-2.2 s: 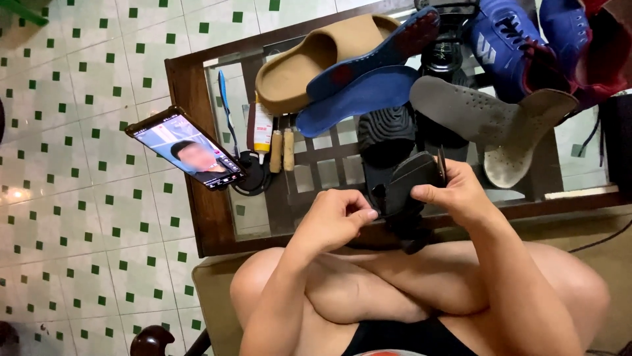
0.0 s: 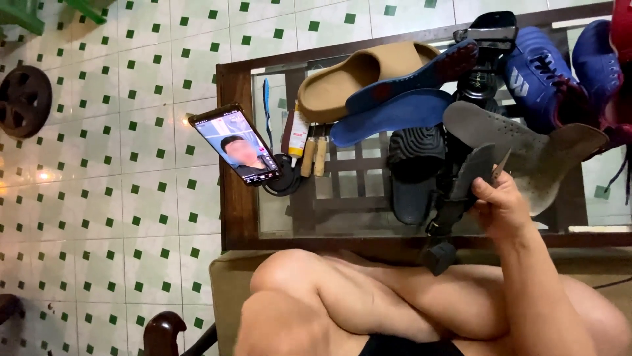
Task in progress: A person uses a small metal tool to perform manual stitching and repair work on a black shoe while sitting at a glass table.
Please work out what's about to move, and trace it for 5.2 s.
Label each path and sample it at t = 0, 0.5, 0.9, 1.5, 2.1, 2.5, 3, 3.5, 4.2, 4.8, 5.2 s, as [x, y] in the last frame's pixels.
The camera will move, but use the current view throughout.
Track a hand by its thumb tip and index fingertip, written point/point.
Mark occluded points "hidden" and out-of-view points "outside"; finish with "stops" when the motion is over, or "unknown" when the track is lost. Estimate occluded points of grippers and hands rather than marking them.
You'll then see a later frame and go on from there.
black heeled sandal: [456, 206] [440, 213] [438, 209] [440, 213] [447, 209] [433, 208] stops
small metal thread snips: [501, 166] [486, 177] [483, 179] [482, 176] [491, 170] [478, 172] stops
left hand: outside [419, 219]/[411, 207] [412, 210]/[409, 221] [407, 219]/[403, 231] [393, 215]/[397, 207] [248, 192]/[216, 190] [261, 165]/[210, 156] [227, 178]/[184, 174] [213, 175]/[207, 166] [216, 176]/[208, 167] [218, 178]/[207, 171]
right hand: [475, 183]/[469, 175] [459, 193]/[457, 188] [453, 195]/[451, 187] [457, 193]/[455, 184] [467, 183]/[467, 177] [454, 182]/[456, 179] [453, 180]/[457, 180] [452, 181]/[455, 180] [452, 181]/[455, 177] [453, 182]/[456, 181] [454, 183]/[457, 182]

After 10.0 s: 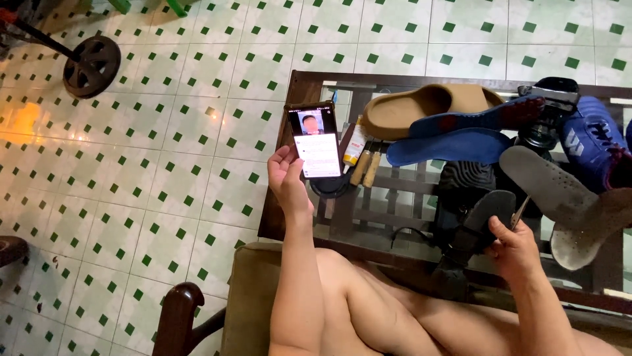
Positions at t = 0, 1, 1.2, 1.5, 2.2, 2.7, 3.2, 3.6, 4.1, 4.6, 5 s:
left hand: [299, 159]/[288, 152] [299, 159]/[288, 152] [299, 159]/[288, 152] [299, 158]/[288, 152] [311, 158]/[295, 151] [313, 158]/[296, 150] [308, 156]/[295, 150] [307, 159]/[294, 152] [306, 159]/[292, 152] [294, 140]/[280, 138] [294, 135]/[286, 135]

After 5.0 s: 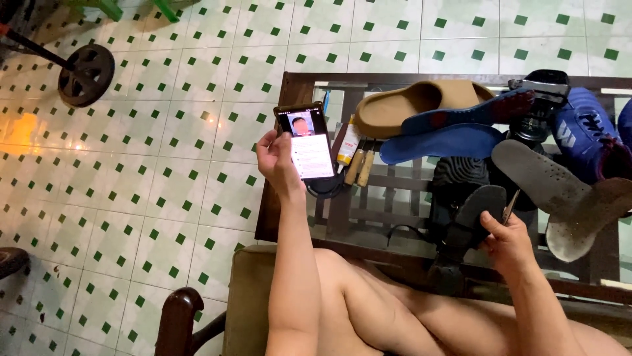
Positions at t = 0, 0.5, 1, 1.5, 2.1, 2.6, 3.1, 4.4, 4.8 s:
left hand: [285, 138]/[277, 137] [292, 161]/[282, 148] [284, 146]/[282, 145] [280, 149]/[279, 146] [269, 166]/[254, 164] [293, 156]/[289, 143] [298, 157]/[290, 147] [298, 154]/[289, 149] [285, 145]/[288, 146]

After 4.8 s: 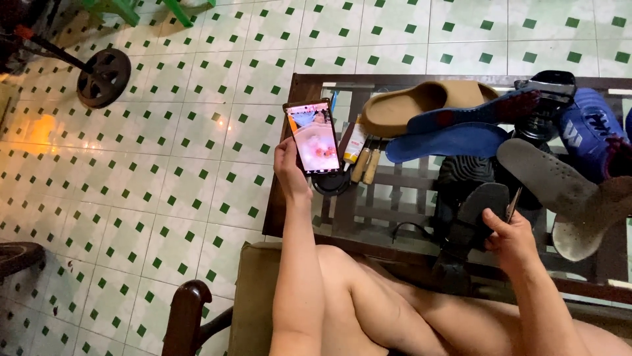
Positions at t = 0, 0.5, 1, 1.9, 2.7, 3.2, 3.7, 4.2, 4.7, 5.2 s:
black heeled sandal: [467, 233] [468, 234] [467, 233] [467, 233] [474, 228] [481, 226] [474, 229] [481, 228] [473, 232] [473, 222]
small metal thread snips: [513, 205] [513, 205] [513, 205] [513, 204] [524, 207] [527, 198] [522, 203] [530, 205] [519, 206] [525, 205]
left hand: [293, 141]/[295, 143] [294, 143]/[295, 143] [296, 144]/[295, 143] [386, 193]/[392, 191] [473, 219]/[461, 192] [466, 215]/[459, 224] [458, 221]/[456, 230] [468, 231]/[465, 238] [458, 225]/[455, 233] [455, 215]/[445, 227]
right hand: [487, 212]/[488, 209] [487, 212]/[490, 214] [486, 212]/[490, 211] [485, 212]/[488, 209] [491, 210]/[495, 208] [495, 202]/[498, 208] [495, 210]/[494, 213] [507, 211]/[495, 212] [498, 217]/[491, 215] [501, 206]/[498, 202]

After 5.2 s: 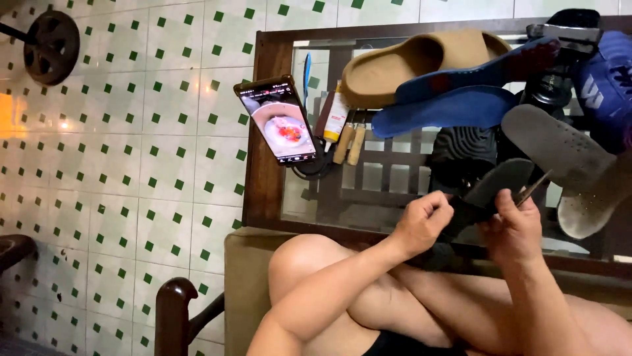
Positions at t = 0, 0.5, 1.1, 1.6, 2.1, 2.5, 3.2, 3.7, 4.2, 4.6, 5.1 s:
black heeled sandal: [470, 212] [464, 213] [463, 212] [465, 215] [466, 220] [470, 221] [469, 220] [473, 223] stops
small metal thread snips: [531, 188] [494, 203] [471, 214] [487, 205] [497, 206] [501, 201] [493, 200] [489, 202] [486, 211] [492, 205] [495, 204]
left hand: [450, 208]/[438, 221] [442, 201]/[433, 214] [444, 203]/[437, 216] [449, 207]/[437, 218] [454, 215]/[442, 225] [463, 206]/[454, 225] [463, 221]/[458, 224] [451, 212]/[452, 220] [453, 216]/[452, 223] [454, 215]/[452, 222] [464, 238]/[460, 237]
right hand: [502, 191]/[500, 184] [477, 201]/[489, 185] [470, 209]/[468, 202] [481, 211]/[482, 209] [481, 219]/[478, 223] [480, 216]/[481, 225] [474, 217]/[474, 219] [472, 216]/[473, 222] [470, 227]/[472, 232] [471, 230]/[473, 228] [472, 224]/[475, 225]

